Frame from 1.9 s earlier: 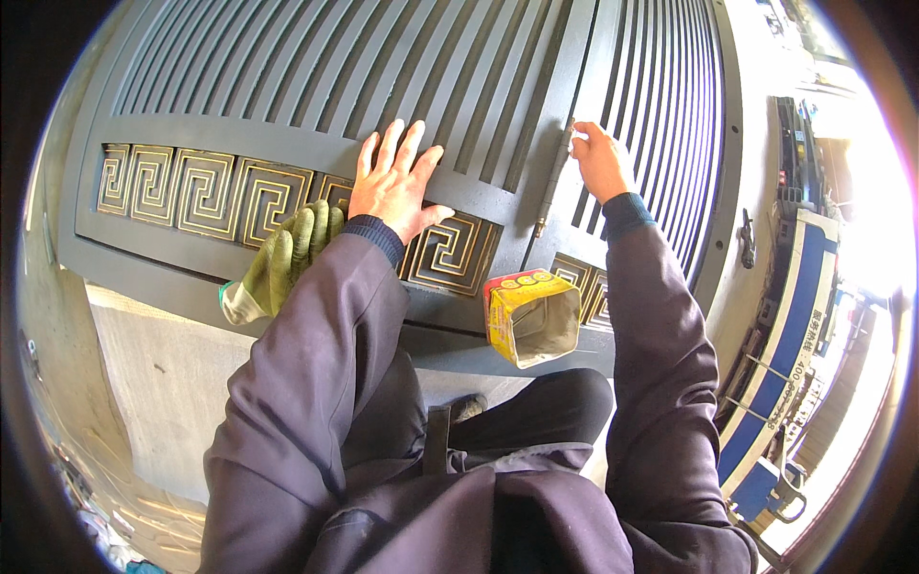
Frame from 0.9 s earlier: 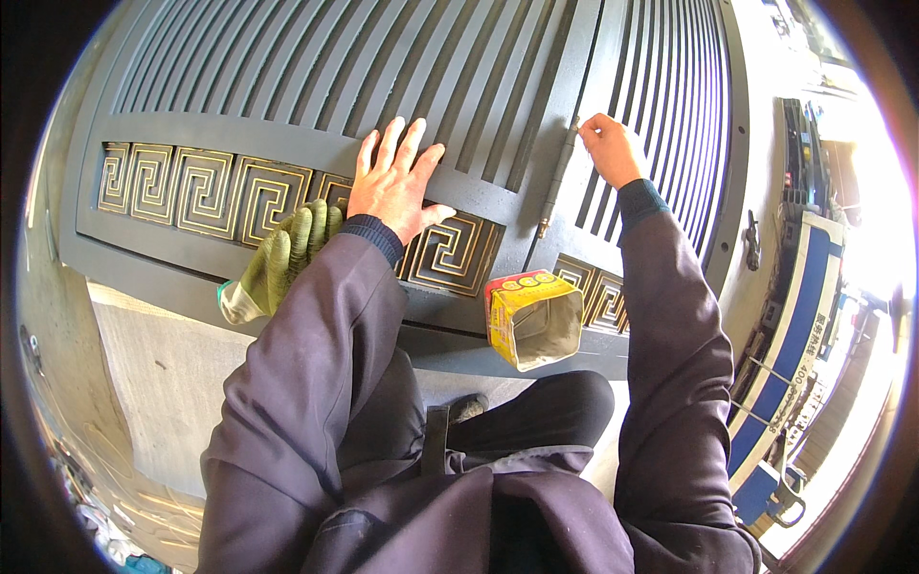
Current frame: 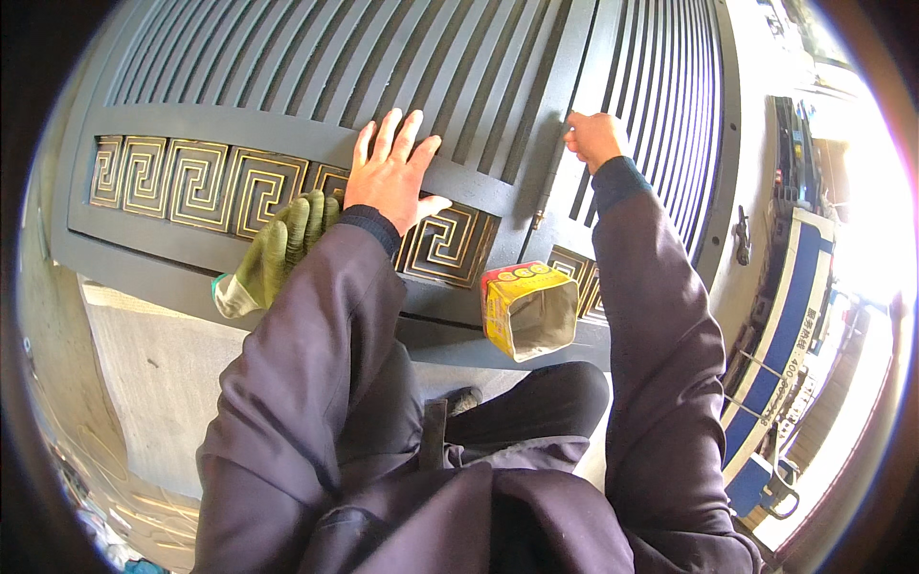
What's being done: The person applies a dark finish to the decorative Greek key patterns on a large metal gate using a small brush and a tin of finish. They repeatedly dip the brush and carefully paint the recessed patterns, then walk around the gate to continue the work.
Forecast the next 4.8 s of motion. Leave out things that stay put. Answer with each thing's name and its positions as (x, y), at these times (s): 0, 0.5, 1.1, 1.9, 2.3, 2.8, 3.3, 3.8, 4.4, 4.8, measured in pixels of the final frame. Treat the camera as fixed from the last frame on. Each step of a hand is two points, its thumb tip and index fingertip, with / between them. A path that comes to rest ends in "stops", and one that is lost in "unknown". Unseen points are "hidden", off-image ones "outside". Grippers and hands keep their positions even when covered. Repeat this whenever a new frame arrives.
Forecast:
right hand: (570, 116)/(568, 126) (572, 116)/(568, 119) (566, 128)/(571, 123) (548, 114)/(571, 120) (552, 106)/(575, 117) (555, 101)/(577, 118) (563, 98)/(581, 119) (570, 103)/(573, 114) (569, 100)/(580, 120) (582, 102)/(592, 117)

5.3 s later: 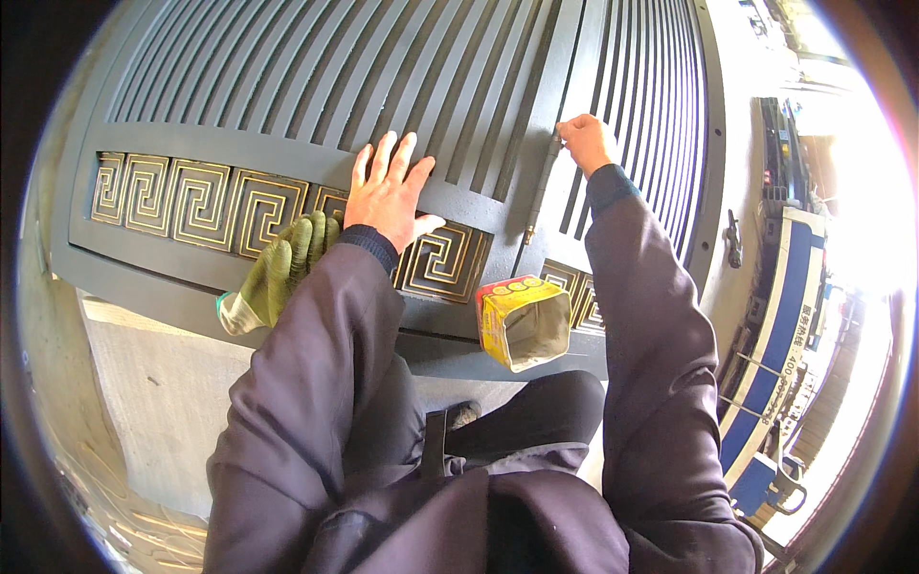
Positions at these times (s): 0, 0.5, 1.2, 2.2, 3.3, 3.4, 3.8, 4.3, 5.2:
yellow open-topped box: (524, 321) (524, 321) (528, 326) (490, 379) hidden hidden hidden hidden hidden
green work gloves: (277, 273) (277, 273) (277, 273) (201, 505) hidden hidden hidden hidden hidden
left hand: (434, 217)/(430, 159) (434, 217)/(430, 158) (411, 207)/(403, 149) (214, 512)/(182, 487) unknown
right hand: (555, 123)/(563, 129) (552, 126)/(557, 126) (567, 325)/(567, 307) (534, 394)/(530, 397) unknown

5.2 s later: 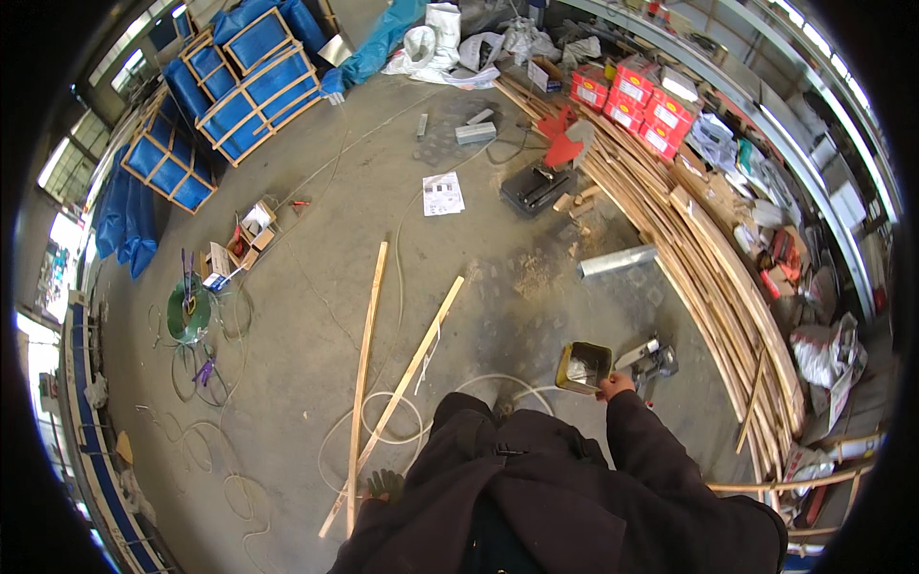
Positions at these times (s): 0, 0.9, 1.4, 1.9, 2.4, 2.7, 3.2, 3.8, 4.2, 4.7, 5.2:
yellow open-topped box: (583, 367) (555, 177) (547, 80) (555, 58) (553, 32) (563, 31) (579, 20) (576, 10) outside outside outside
green work gloves: (382, 488) (395, 205) (422, 136) (429, 97) (447, 56) (449, 52) (482, 34) (488, 25) (481, 20) (510, 8) outside
left hand: (387, 489)/(376, 481) (389, 203)/(377, 201) (419, 133)/(408, 137) (434, 97)/(426, 100) (443, 55)/(438, 55) (460, 53)/(455, 55) (480, 33)/(472, 34) (488, 23)/(482, 25) (480, 18)/(475, 19) (508, 10)/(507, 6) outside
right hand: (602, 382)/(602, 384) (581, 211)/(582, 215) (568, 111)/(568, 114) (571, 87)/(573, 92) (565, 57)/(570, 62) (572, 54)/(575, 59) (588, 41)/(590, 46) (585, 28)/(588, 32) (589, 5)/(591, 8) outside outside

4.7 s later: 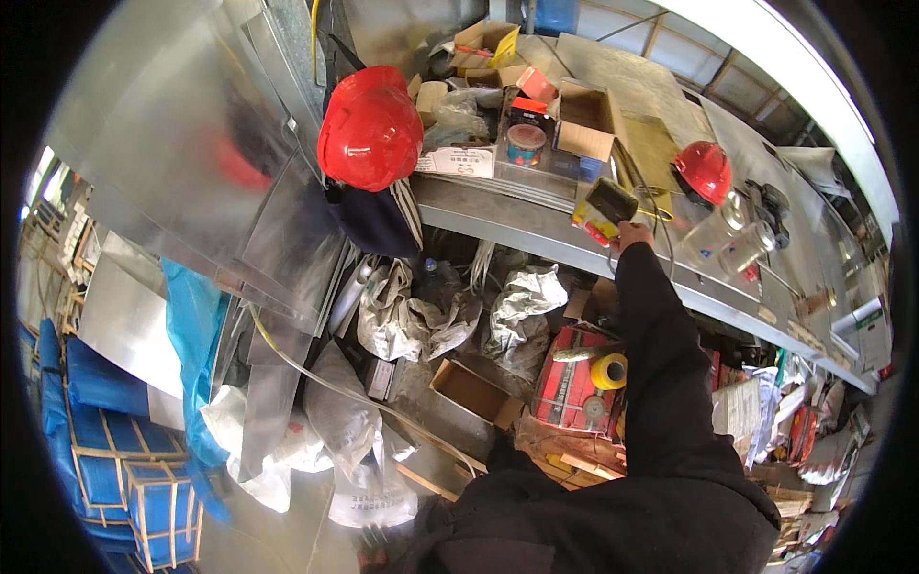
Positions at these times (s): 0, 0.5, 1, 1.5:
yellow open-topped box: (605, 210) (601, 182) (596, 208) (596, 208)
green work gloves: (388, 541) (378, 479) (373, 445) (357, 529)
left hand: (382, 531)/(371, 518) (369, 484)/(354, 476) (353, 463)/(334, 443) (342, 529)/(328, 512)
right hand: (622, 222)/(621, 228) (614, 205)/(614, 204) (432, 494)/(426, 484) (375, 564)/(390, 556)

